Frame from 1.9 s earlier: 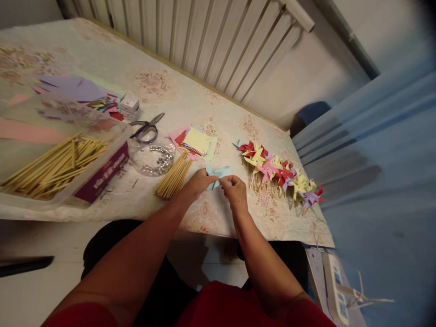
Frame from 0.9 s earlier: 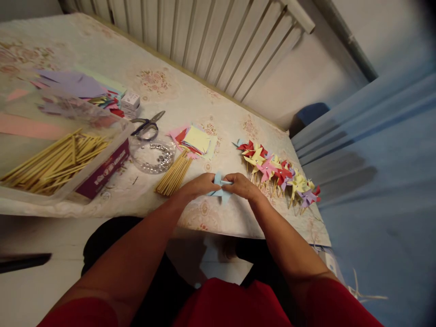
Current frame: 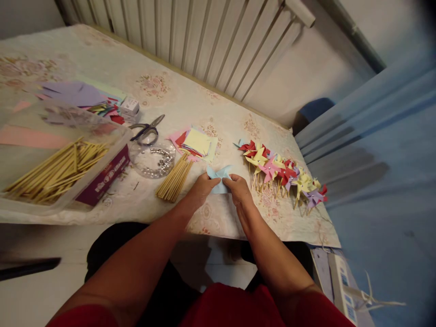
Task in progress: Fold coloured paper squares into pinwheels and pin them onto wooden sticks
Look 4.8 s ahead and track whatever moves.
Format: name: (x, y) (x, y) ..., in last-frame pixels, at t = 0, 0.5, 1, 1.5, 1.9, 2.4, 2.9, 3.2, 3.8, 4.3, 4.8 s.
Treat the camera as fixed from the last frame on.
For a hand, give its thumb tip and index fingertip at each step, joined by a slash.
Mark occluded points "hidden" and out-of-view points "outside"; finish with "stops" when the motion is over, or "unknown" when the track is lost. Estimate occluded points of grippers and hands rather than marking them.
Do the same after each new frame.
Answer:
left hand: (223, 180)/(224, 176) (223, 180)/(224, 178) (221, 179)/(221, 177) (221, 179)/(222, 178) (223, 181)/(223, 181) (223, 183)/(223, 182) (222, 182)/(221, 185) (224, 183)/(222, 184) (223, 182)/(221, 183) stops
right hand: (223, 180)/(225, 182) (227, 177)/(227, 178) (237, 192)/(237, 190) (230, 193)/(226, 187) (230, 199)/(221, 186) (226, 193)/(222, 187) (227, 185)/(225, 189) stops

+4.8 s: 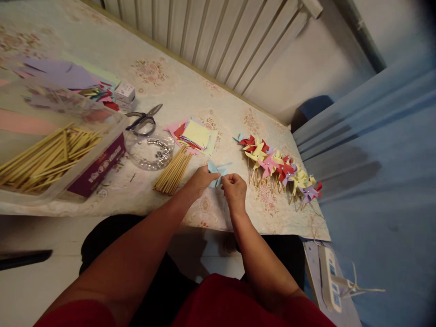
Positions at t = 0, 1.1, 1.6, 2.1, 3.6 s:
light blue paper pinwheel: (219, 172) (213, 187) (217, 187) hidden (218, 183)
left hand: (223, 176)/(222, 174) (214, 188)/(211, 185) (218, 188)/(213, 186) unknown
right hand: (224, 178)/(224, 182) (243, 203)/(238, 202) stops

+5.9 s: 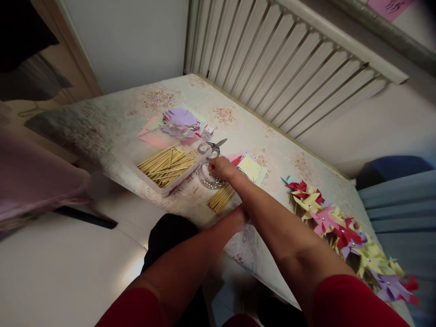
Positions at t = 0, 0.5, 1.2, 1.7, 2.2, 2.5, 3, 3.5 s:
right hand: (214, 171)/(210, 171) (215, 165)/(212, 168) (276, 236)/(274, 240) (276, 239)/(270, 240) (274, 238)/(271, 240) (273, 236)/(269, 238) (269, 234)/(267, 236) (271, 232)/(266, 234)

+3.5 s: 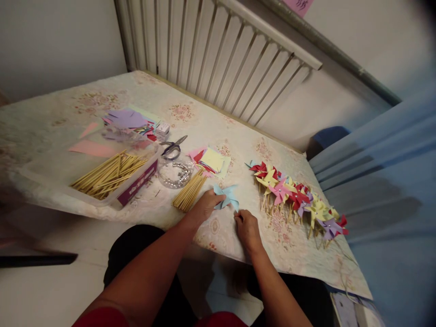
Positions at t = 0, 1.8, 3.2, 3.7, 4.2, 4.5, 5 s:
right hand: (238, 216)/(235, 218) (230, 197)/(228, 201) stops

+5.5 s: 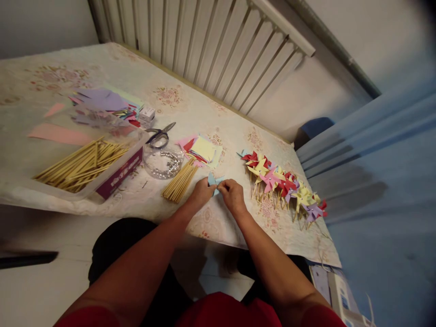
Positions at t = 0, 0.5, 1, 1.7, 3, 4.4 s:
light blue paper pinwheel: (215, 183) (217, 185) (219, 185) (219, 187) (219, 187) (252, 217)
left hand: (217, 186)/(216, 186) (218, 185)/(217, 184) (220, 188)/(220, 185) (218, 190)/(218, 186) (220, 191)/(221, 189) (206, 212)/(209, 213)
right hand: (220, 186)/(219, 190) (219, 186)/(220, 186) (219, 189)/(220, 188) (219, 189)/(220, 191) (219, 190)/(220, 191) (255, 219)/(255, 223)

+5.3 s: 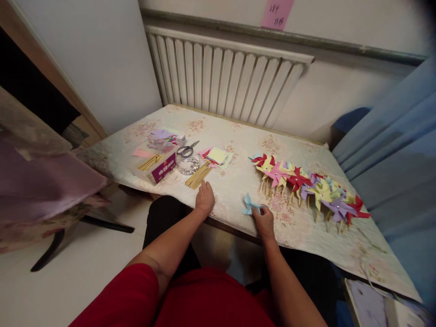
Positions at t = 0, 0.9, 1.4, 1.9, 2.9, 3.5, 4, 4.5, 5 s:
thin wooden stick: hidden hidden (207, 175) (208, 177) (218, 186) (224, 197) (227, 204) (219, 200) (222, 192)
left hand: (207, 193)/(208, 183) (207, 190)/(208, 186) (206, 187)/(207, 185) (207, 189)/(208, 187) (212, 194)/(213, 193) (215, 198)/(216, 198) (221, 200)/(219, 201) (218, 197)/(220, 197) (215, 197)/(221, 196)

